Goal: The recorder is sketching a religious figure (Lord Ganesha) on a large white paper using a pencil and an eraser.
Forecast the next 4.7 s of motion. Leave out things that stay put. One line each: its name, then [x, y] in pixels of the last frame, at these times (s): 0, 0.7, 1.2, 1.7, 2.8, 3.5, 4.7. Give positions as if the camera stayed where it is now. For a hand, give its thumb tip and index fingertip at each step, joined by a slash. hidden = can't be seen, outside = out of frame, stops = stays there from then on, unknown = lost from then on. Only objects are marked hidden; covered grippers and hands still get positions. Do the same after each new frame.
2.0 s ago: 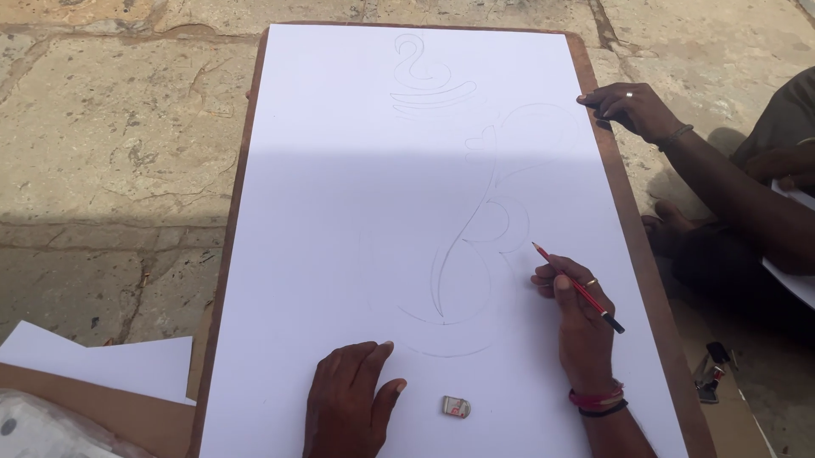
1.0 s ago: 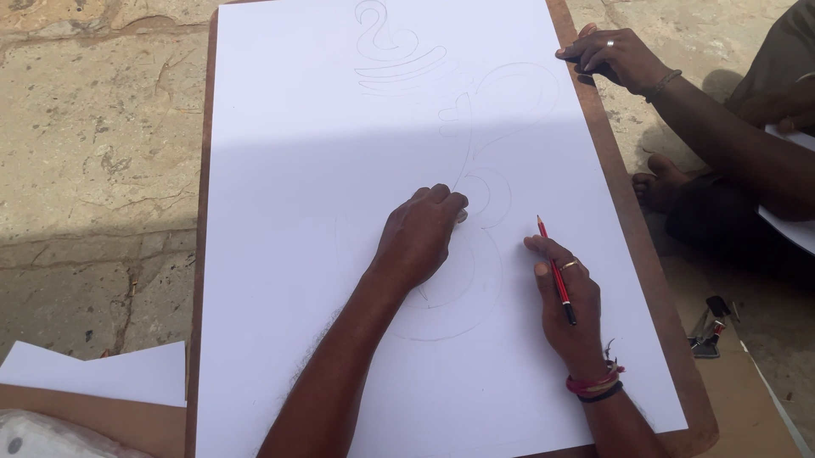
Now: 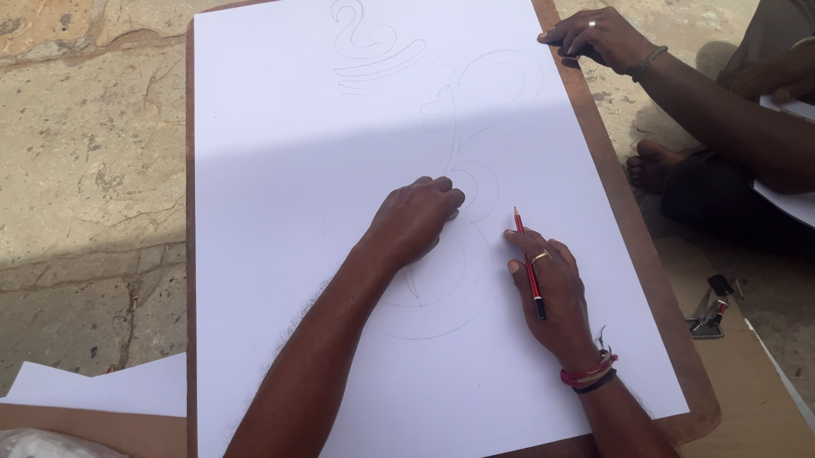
red pencil with black end: [530, 263] [531, 264] [532, 264] [531, 265] [442, 265] [503, 225] [490, 230]
small white eraser: [453, 214] [451, 216] [433, 199] [448, 216] [322, 298] [320, 303] [320, 305]
left hand: [443, 211]/[444, 216] [443, 213]/[442, 223] [435, 205]/[441, 200] [443, 214]/[448, 216] [323, 301]/[322, 290] [319, 309]/[318, 295] [317, 312]/[318, 296]
right hand: [514, 261]/[510, 233] [514, 262]/[513, 234] [514, 264]/[513, 236] [513, 264]/[511, 236] [425, 304]/[433, 228] [486, 223]/[477, 220] [472, 231]/[466, 227]

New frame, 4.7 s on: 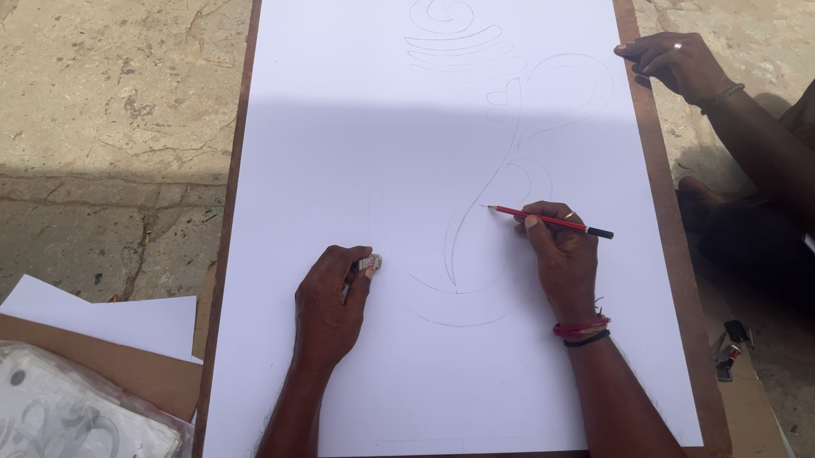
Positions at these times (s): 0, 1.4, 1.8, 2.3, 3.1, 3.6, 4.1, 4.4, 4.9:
red pencil with black end: [550, 220] [591, 216] [595, 205] [593, 190] [573, 176] [569, 176] [581, 173] [574, 174] [589, 176]
right hand: [532, 218]/[524, 214] [570, 212]/[564, 206] [574, 202]/[568, 197] [572, 187]/[566, 181] [556, 174]/[547, 170] [550, 174]/[542, 170] [561, 170]/[556, 165] [555, 171]/[549, 167] [571, 173]/[565, 167]

